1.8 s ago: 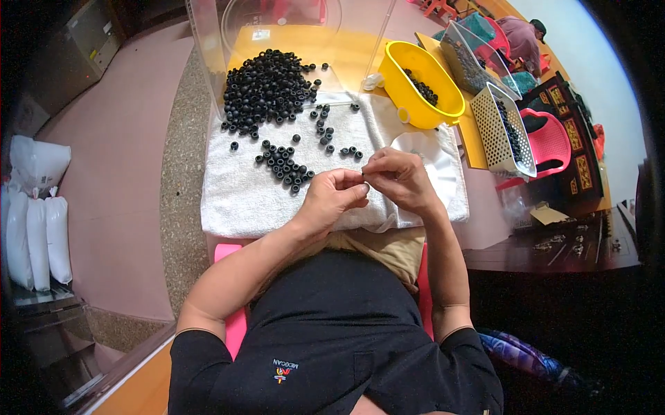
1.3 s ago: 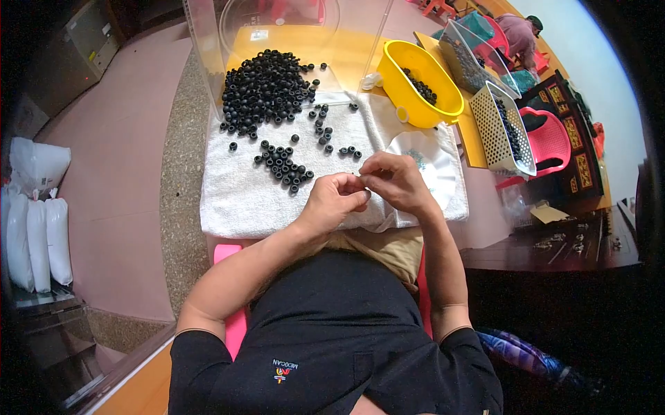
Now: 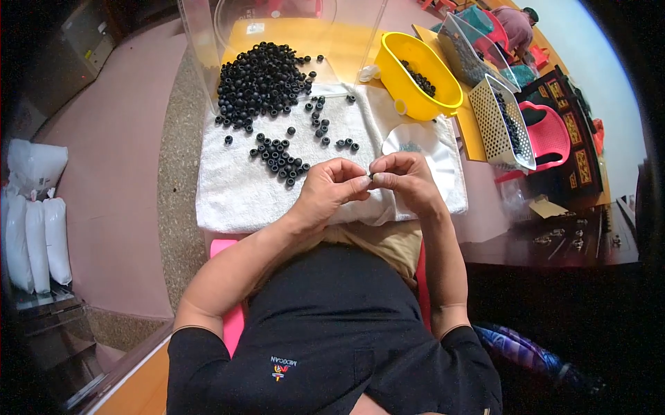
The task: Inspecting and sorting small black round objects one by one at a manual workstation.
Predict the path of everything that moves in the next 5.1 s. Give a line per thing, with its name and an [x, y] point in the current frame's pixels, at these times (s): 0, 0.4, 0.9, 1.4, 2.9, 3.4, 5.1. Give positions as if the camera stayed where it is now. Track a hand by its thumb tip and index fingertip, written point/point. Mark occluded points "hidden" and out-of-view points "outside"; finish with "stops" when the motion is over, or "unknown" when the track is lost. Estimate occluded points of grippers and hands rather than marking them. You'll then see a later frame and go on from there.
black round bead: [348, 142] [348, 142] [348, 142] [348, 142] [347, 142] [352, 165] hidden
left hand: [364, 180]/[365, 176] [360, 172]/[360, 171] [355, 170]/[353, 167] [358, 176]/[357, 174] [359, 179]/[358, 176] [351, 168]/[348, 164] [358, 179]/[355, 176]
right hand: [376, 179]/[373, 172] [366, 180]/[366, 173] [361, 178]/[367, 157] [359, 183]/[367, 162] [353, 151]/[350, 138] [358, 179]/[356, 160] [419, 165]/[420, 160]

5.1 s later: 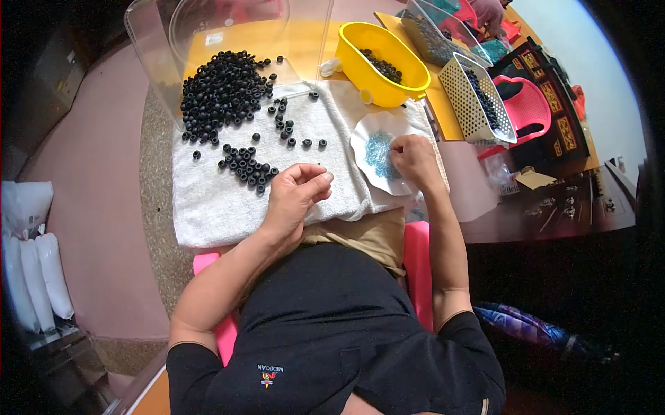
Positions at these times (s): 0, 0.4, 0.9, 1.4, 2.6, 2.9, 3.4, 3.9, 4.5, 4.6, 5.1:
black round bead: hidden hidden hidden [349, 188] [333, 169] [330, 165] [324, 165] [320, 162] [319, 160] [318, 161] [323, 167]
small dark insert: hidden hidden hidden hidden hidden hidden hidden hidden [288, 112] [293, 117] [327, 154]
left hand: [327, 176]/[324, 173] [330, 178]/[326, 175] [330, 179]/[328, 177] [341, 186]/[342, 183] [327, 169]/[323, 170] [325, 163]/[320, 165] [320, 163]/[314, 164] [317, 162]/[310, 163] [316, 161]/[309, 163] [315, 160]/[308, 162] [318, 165]/[315, 164]
right hand: [393, 153]/[393, 148] [393, 151]/[392, 147] [393, 153]/[390, 143] [354, 187]/[351, 180] [328, 140]/[322, 133] [285, 99]/[282, 95] [290, 105]/[290, 104] [291, 112]/[290, 111] [292, 116]/[291, 110] [297, 120]/[296, 114] [332, 151]/[327, 150]

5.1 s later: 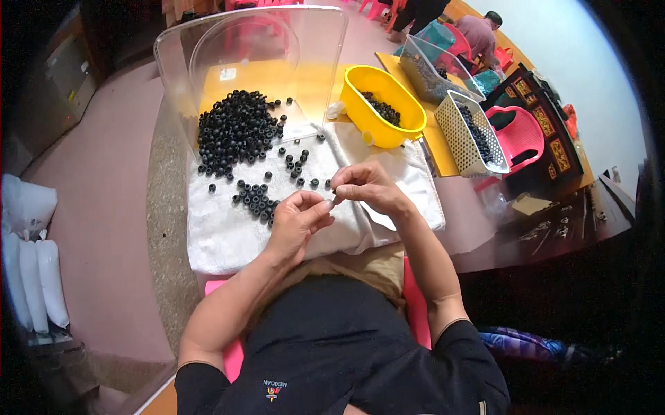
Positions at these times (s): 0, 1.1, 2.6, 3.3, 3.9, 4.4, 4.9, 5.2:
black round bead: [330, 204] [341, 213] [341, 216] [338, 216] [343, 224] stops
small dark insert: [335, 192] [339, 207] [341, 213] hidden hidden hidden hidden hidden
left hand: [326, 202]/[323, 201] [342, 216]/[336, 210] [342, 219]/[335, 215] [337, 217]/[331, 212] [344, 226]/[338, 221] [345, 225]/[337, 220] [347, 229]/[340, 224] [344, 223]/[339, 219]
right hand: [339, 190]/[334, 189] [344, 208]/[341, 208] [348, 217]/[344, 211] [343, 223]/[343, 207] [348, 231]/[346, 221] [348, 229]/[350, 215] [351, 233]/[350, 222] [348, 229]/[350, 216]

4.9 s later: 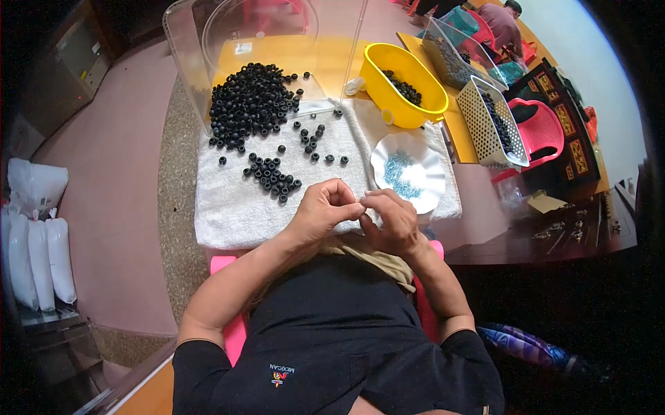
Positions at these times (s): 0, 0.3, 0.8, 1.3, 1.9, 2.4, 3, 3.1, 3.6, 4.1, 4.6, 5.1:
black round bead: [362, 204] [360, 200] [377, 184] hidden hidden hidden hidden hidden hidden hidden hidden hidden
black round bead: [321, 128] [321, 128] [321, 128] [321, 128] [321, 128] [321, 128] [321, 128] [321, 128] [325, 137] [335, 175] [341, 178] [343, 185]
small dark insert: [313, 116] [313, 116] [313, 116] [313, 116] [315, 119] [317, 121] hidden hidden hidden [335, 131] stops
left hand: [361, 209]/[354, 203] [358, 203]/[353, 198] [357, 194]/[353, 192] [354, 191]/[349, 189] [354, 188]/[349, 186] [350, 186]/[345, 184] [350, 187]/[345, 185] [350, 187]/[345, 185] [339, 177]/[335, 175] [337, 176]/[332, 169] [338, 180]/[334, 175] [340, 183]/[337, 179]
right hand: [365, 214]/[364, 202] [362, 209]/[365, 195] [378, 190]/[383, 176] [423, 88]/[426, 78] [322, 116]/[319, 114] [323, 124]/[320, 120] [336, 135]/[329, 123] [334, 137]/[325, 124] [333, 145]/[331, 132] [339, 189]/[336, 174] [342, 191]/[340, 174] [360, 189]/[360, 178]

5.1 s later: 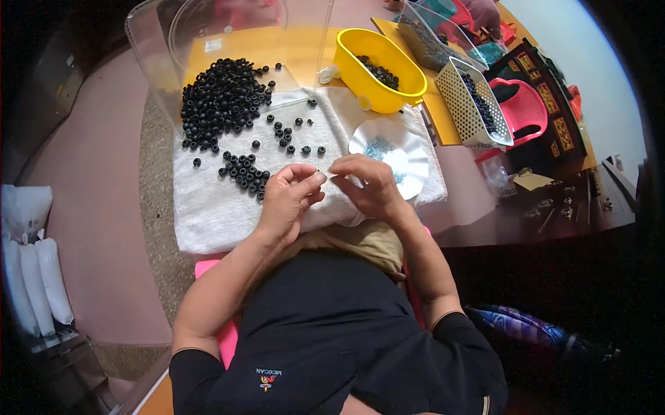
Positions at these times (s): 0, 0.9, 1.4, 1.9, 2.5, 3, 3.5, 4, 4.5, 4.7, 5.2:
black round bead: [321, 176] hidden hidden hidden [334, 188] [374, 183] [382, 173] [384, 172] [382, 166] [381, 165] hidden
left hand: [318, 175]/[315, 171] [323, 179]/[319, 177] [325, 179]/[320, 177] [325, 180]/[320, 178] [331, 184]/[333, 178] [368, 184]/[371, 185] [382, 176]/[381, 176] [381, 173]/[376, 170] [381, 168]/[376, 168] [380, 167]/[375, 169] [386, 160]/[379, 157]
right hand: [340, 179]/[338, 168] [397, 150]/[395, 145] [396, 151]/[393, 146] [401, 156]/[400, 150] [396, 158]/[395, 155] [377, 186]/[374, 181] [383, 179]/[381, 174] [386, 170]/[381, 167] [385, 172]/[384, 165] [385, 171]/[385, 166] [410, 160]/[406, 153]

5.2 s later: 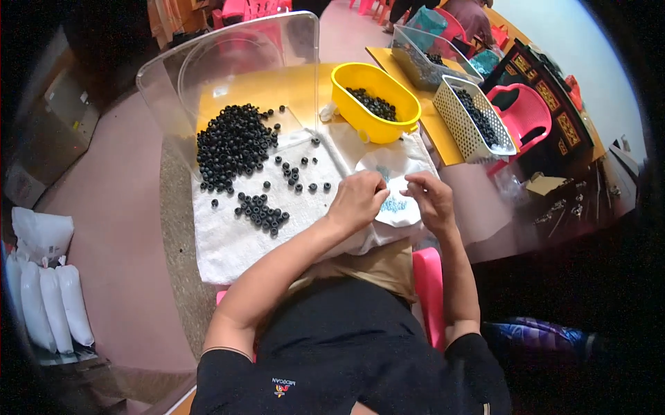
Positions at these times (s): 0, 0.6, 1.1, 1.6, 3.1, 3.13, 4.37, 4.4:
black round bead: hidden hidden [382, 223] [371, 223] [327, 186] [327, 187] hidden hidden
left hand: [387, 190]/[381, 189] [385, 196]/[384, 194] [380, 231]/[378, 223] [367, 226]/[364, 221] [334, 197]/[333, 191] [331, 195]/[331, 189] [340, 205]/[345, 198] [340, 205]/[345, 198]
right hand: [411, 187]/[407, 181] [410, 191]/[406, 185] [385, 224]/[384, 224] [374, 223]/[372, 225] [326, 170]/[323, 166] [326, 174]/[323, 170] [338, 195]/[333, 191] [339, 195]/[333, 192]

